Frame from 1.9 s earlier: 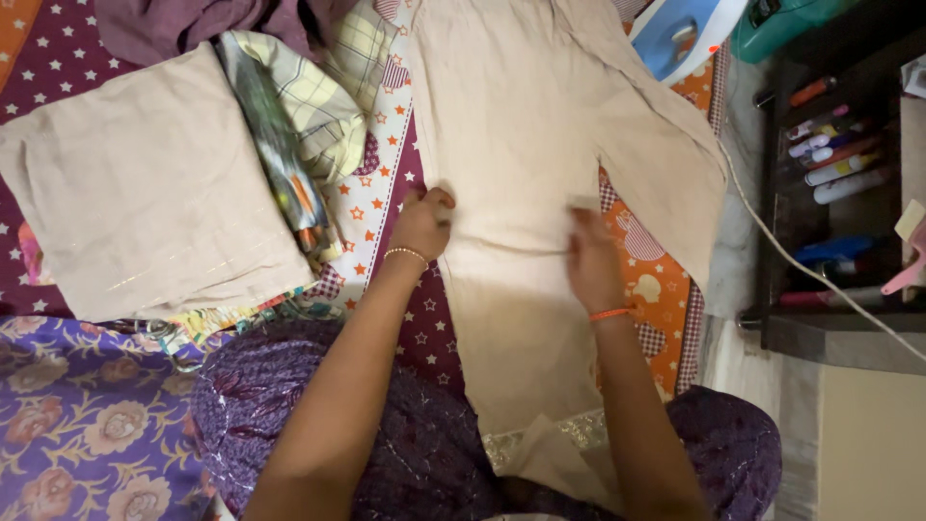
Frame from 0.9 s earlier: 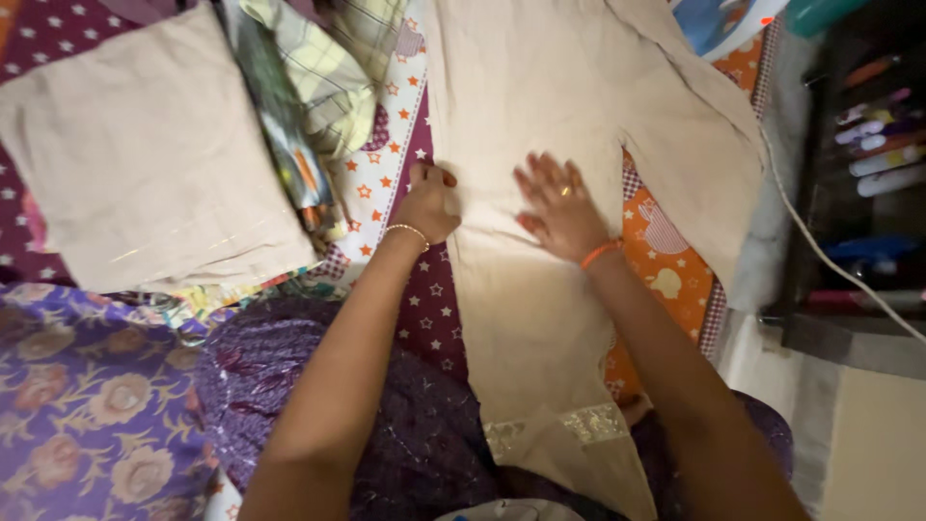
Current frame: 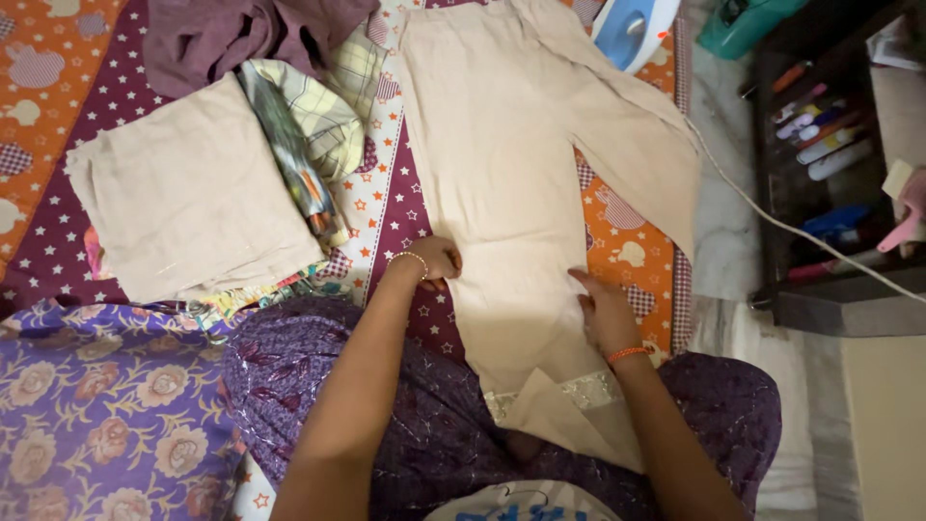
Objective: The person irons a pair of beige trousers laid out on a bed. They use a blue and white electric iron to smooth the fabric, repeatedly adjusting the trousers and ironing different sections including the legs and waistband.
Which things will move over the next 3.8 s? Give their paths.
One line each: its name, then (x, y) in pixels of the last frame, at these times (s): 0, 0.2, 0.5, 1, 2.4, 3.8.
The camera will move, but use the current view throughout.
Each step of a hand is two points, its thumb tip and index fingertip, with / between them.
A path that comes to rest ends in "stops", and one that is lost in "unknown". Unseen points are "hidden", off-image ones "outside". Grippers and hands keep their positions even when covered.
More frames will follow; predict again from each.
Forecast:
blue and white electric iron: (637, 29) (637, 29) (637, 29) (637, 29) (637, 29) (504, 154)
left hand: (455, 275)/(457, 270) (456, 273)/(459, 268) (448, 275)/(449, 273) (432, 216)/(413, 211) (426, 179)/(421, 159) (434, 219)/(403, 190)
right hand: (580, 296)/(574, 266) (584, 299)/(580, 270) (531, 274)/(530, 245) (436, 307)/(427, 284) (578, 152)/(606, 119) (481, 168)/(466, 128)

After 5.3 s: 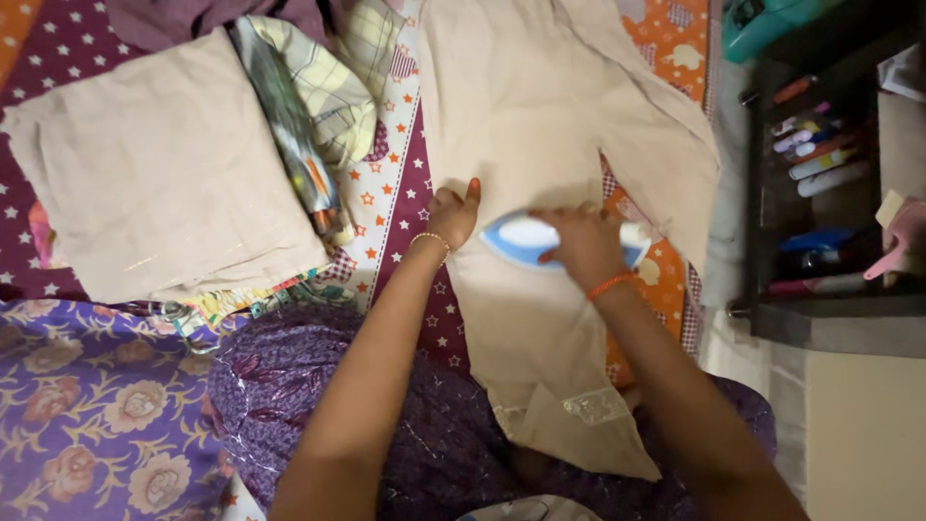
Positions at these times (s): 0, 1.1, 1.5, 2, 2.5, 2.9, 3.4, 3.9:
blue and white electric iron: (557, 242) (586, 261) (591, 322) (567, 289) (534, 245) (541, 312) (573, 320) (597, 239)
left hand: (478, 183)/(455, 200) (478, 199)/(453, 201) (462, 252)/(443, 235) (445, 224)/(433, 208) (459, 206)/(439, 191) (496, 244)/(489, 237) (494, 253)/(489, 252) (495, 237)/(480, 252)
right hand: (542, 261)/(533, 212) (575, 281)/(565, 232) (572, 346)/(561, 301) (549, 314)/(535, 272) (515, 269)/(504, 226) (523, 340)/(506, 297) (553, 349)/(542, 302) (577, 258)/(570, 217)

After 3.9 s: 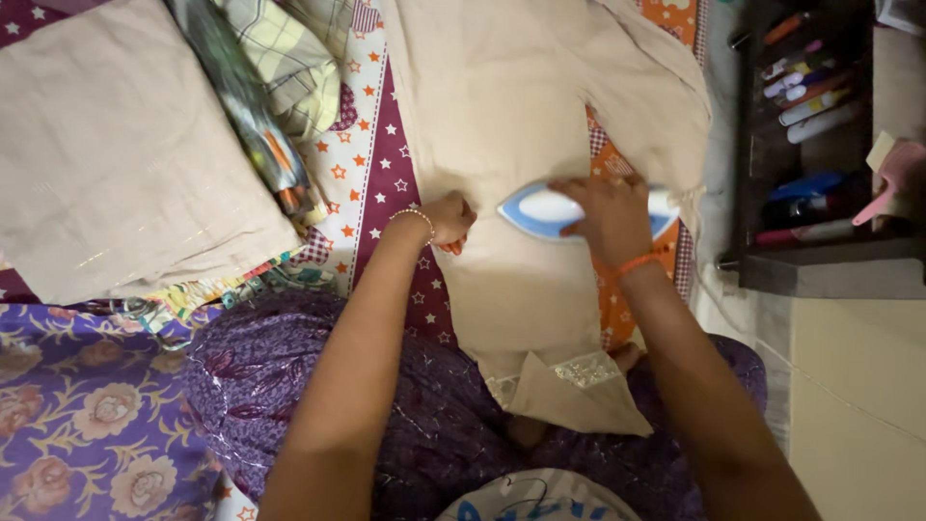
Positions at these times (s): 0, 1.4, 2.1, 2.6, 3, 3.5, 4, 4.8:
beige trousers: (524, 130) (524, 130) (524, 130) (523, 131) (520, 128) (525, 133) (521, 101) (520, 95)
blue and white electric iron: (582, 210) (697, 199) (707, 196) stops
left hand: (476, 214)/(462, 230) (445, 239)/(429, 236) (470, 327)/(451, 328) (470, 287)/(446, 289) (467, 285)/(439, 298) (448, 224)/(433, 240) (436, 140)/(427, 114) (473, 228)/(468, 227)
right hand: (563, 231)/(553, 187) (685, 213)/(746, 191) (687, 218)/(732, 192) (619, 253)/(626, 247) (575, 282)/(593, 267) (579, 255)/(588, 269) (588, 140)/(592, 115) (512, 356)/(483, 331)

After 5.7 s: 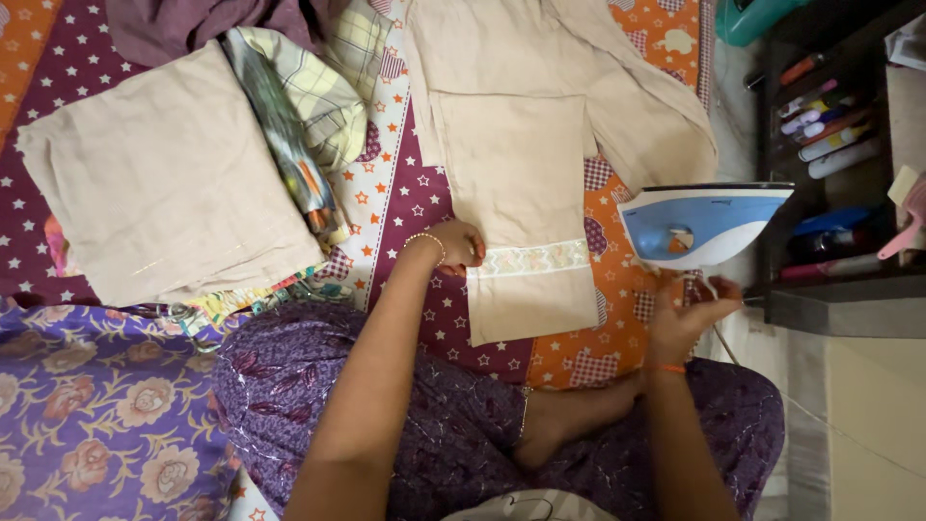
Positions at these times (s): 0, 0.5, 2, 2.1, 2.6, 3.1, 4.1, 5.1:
blue and white electric iron: (697, 226) (662, 206) (555, 307) (565, 299) (552, 236) (533, 174) (521, 193) (549, 206)
left hand: (481, 264)/(481, 258) (463, 262)/(472, 257) (490, 193)/(482, 194) (491, 205)/(487, 205) (530, 334)/(524, 323) (524, 321)/(522, 322) (514, 330)/(509, 328) (461, 246)/(445, 234)
right hand: (664, 275)/(715, 272) (662, 236)/(703, 196) (541, 330)/(525, 290) (551, 318)/(540, 278) (540, 254)/(530, 216) (523, 186)/(513, 148) (509, 214)/(497, 175) (545, 221)/(532, 182)

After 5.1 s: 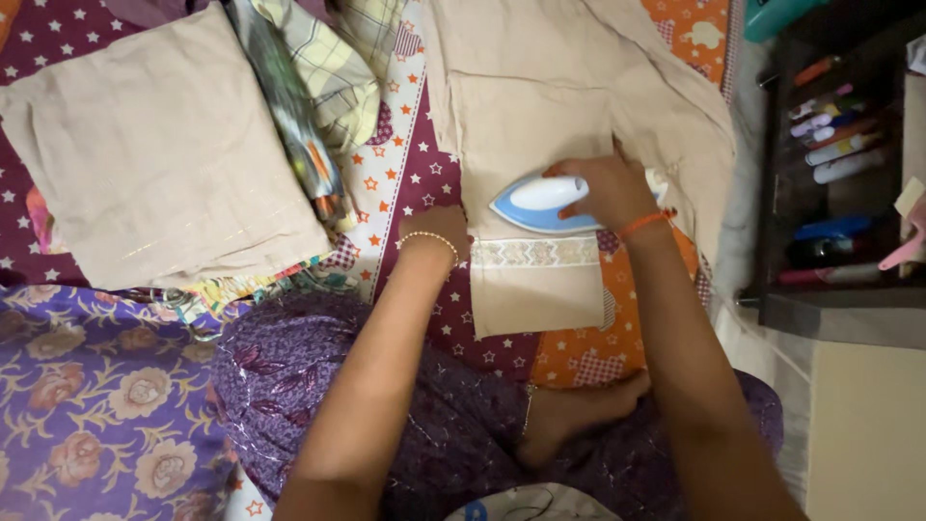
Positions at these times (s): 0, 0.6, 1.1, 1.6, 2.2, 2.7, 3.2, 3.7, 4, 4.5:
blue and white electric iron: (567, 203) (571, 172) (569, 171) (560, 286) (552, 288) (557, 317) (605, 317) (702, 210) (688, 229) (688, 225)
left hand: (472, 241)/(455, 226) (480, 256)/(465, 234) (450, 248)/(450, 242) (452, 228)/(449, 226) (465, 216)/(454, 203) (475, 216)/(452, 199) (484, 218)/(465, 189) (480, 214)/(482, 197) (487, 229)/(492, 212) (489, 230)/(494, 205)
right hand: (562, 219)/(551, 177) (552, 191)/(550, 145) (555, 184)/(555, 136) (543, 311)/(532, 261) (533, 312)/(526, 265) (548, 339)/(523, 298) (592, 336)/(585, 286) (691, 232)/(749, 207) (670, 257)/(710, 241) (565, 290)/(583, 270)

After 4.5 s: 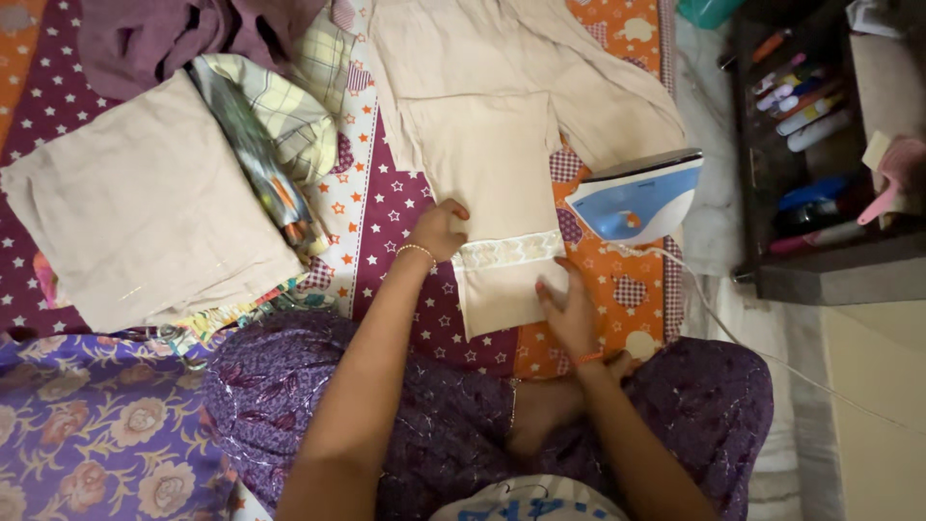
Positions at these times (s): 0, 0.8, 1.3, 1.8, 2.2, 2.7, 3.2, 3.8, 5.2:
beige trousers: (502, 130) (523, 190) (517, 177) (511, 175) (510, 178) (490, 181) (461, 188) (457, 176) (464, 206)
blue and white electric iron: (639, 200) (639, 200) (639, 200) (639, 200) (639, 200) (660, 210) (737, 153) (668, 20) (669, 21)
left hand: (463, 240)/(465, 217) (487, 302)/(482, 289) (445, 234)/(442, 204) (437, 225)/(437, 200) (445, 230)/(415, 180) (412, 221)/(381, 174) (347, 203)/(321, 169) (492, 273)/(512, 245) (520, 241)/(492, 210)
right hand: (542, 286)/(557, 264) (642, 482)/(647, 474) (491, 360)/(516, 335) (474, 347)/(476, 340) (642, 272)/(665, 251) (666, 243)/(686, 219) (744, 178)/(768, 164) (668, 55)/(690, 39) (529, 404)/(503, 368)

